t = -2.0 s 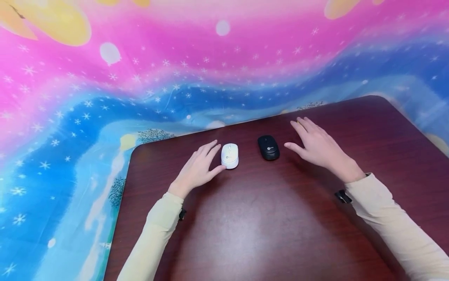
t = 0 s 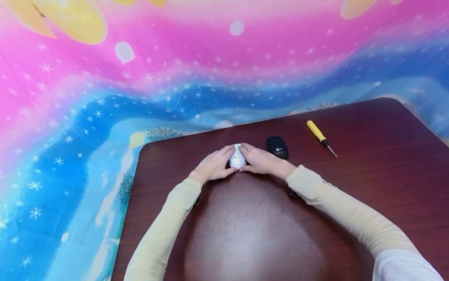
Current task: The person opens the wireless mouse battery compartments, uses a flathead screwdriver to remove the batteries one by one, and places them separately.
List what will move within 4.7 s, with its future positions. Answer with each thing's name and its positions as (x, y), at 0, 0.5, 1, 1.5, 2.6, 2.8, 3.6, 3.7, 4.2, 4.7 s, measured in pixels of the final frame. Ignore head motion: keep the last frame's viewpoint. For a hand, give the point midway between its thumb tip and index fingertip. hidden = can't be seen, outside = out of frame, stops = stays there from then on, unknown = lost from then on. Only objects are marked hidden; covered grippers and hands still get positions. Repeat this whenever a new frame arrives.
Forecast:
white battery cover: hidden hidden hidden (240, 146) (242, 148) (242, 145) (256, 136) (256, 137) (254, 154) (253, 158)
right hand: (242, 158) (242, 158) (240, 155) (246, 144) (245, 149) (246, 148) (258, 141) (258, 142) (258, 155) (259, 151)

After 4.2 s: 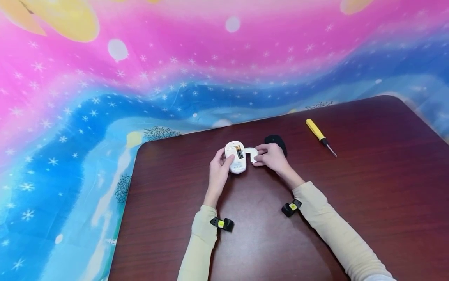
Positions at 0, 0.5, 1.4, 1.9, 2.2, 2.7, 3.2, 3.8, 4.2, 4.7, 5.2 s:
white wireless mouse: (236, 157) (235, 156) (235, 158) (235, 157) (235, 158) (236, 158) (236, 158) (237, 158) (238, 156) (243, 156) (246, 156)
black and gold battery: (239, 152) (239, 152) (239, 153) (239, 153) (239, 154) (239, 154) (240, 154) (240, 154) (242, 151) (247, 152) (250, 151)
yellow-handled screwdriver: (321, 137) (321, 137) (319, 135) (318, 134) (319, 136) (321, 136) (320, 137) (318, 129) (320, 117) (328, 108) (314, 108)
left hand: (234, 151) (233, 151) (233, 151) (233, 152) (234, 152) (234, 152) (234, 153) (235, 152) (236, 151) (241, 151) (244, 150)
right hand: (256, 154) (257, 150) (304, 124) (320, 125) (324, 126) (326, 136) (325, 138) (324, 130) (323, 118) (325, 110) (310, 111)

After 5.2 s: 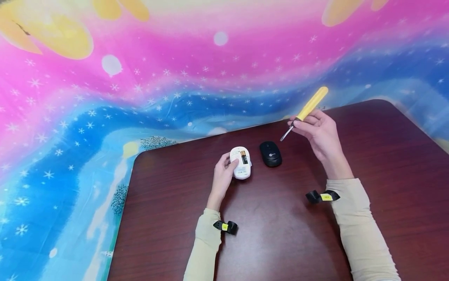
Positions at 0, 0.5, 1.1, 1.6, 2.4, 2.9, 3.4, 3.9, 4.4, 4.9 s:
white wireless mouse: (241, 162) (243, 163) (243, 162) (243, 163) (244, 163) (245, 166) (250, 167) (242, 162) stops
black and gold battery: (244, 158) (246, 158) (247, 158) (247, 157) (247, 157) (249, 158) (256, 163) (246, 157) stops
yellow-handled screwdriver: (303, 115) (290, 118) (271, 131) (264, 137) (253, 143) (250, 146) (270, 134) (272, 132) (285, 132) (290, 132)
left hand: (239, 157) (241, 156) (242, 156) (242, 156) (242, 156) (244, 159) (251, 159) (241, 155) stops
right hand: (300, 117) (288, 118) (269, 130) (262, 137) (256, 141) (252, 145) (266, 135) (276, 129) (291, 128) (298, 129)

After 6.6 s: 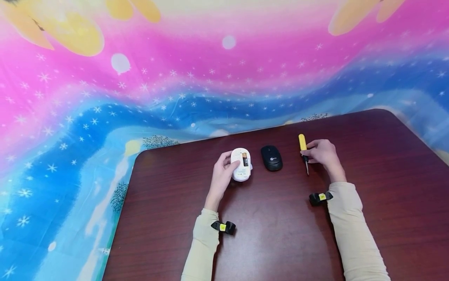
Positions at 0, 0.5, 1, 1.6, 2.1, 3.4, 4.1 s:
right hand: (307, 150) (307, 144) (290, 133) (265, 140) (253, 149) (251, 157) (248, 155)

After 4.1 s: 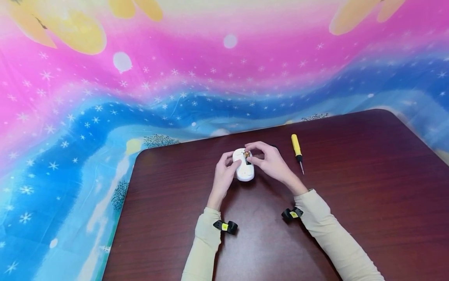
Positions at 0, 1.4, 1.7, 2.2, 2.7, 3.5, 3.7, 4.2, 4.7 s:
white wireless mouse: (243, 165) (242, 164) (242, 164) (237, 167) (232, 168) (230, 170) (231, 171) (229, 171) (241, 166)
black and gold battery: (248, 158) (253, 154) (255, 154) (257, 161) (252, 169) (251, 170) (251, 171) (250, 171) hidden
left hand: (241, 157) (239, 157) (239, 157) (235, 159) (231, 161) (229, 163) (229, 163) (228, 163) (249, 155)
right hand: (248, 154) (254, 147) (255, 147) (257, 153) (252, 164) (251, 166) (251, 166) (252, 166) (272, 152)

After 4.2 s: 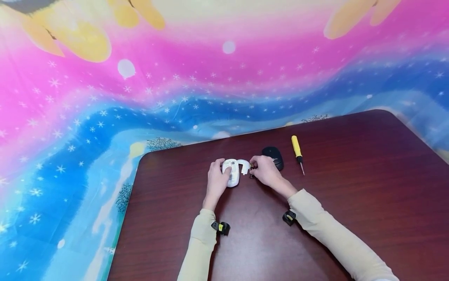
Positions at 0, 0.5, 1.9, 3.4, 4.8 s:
white wireless mouse: (230, 173) (242, 167) (232, 173) stops
left hand: (229, 164) (249, 156) (275, 160) (273, 156) (263, 153)
right hand: (253, 168) (272, 153) (277, 161) (273, 148) (269, 149)

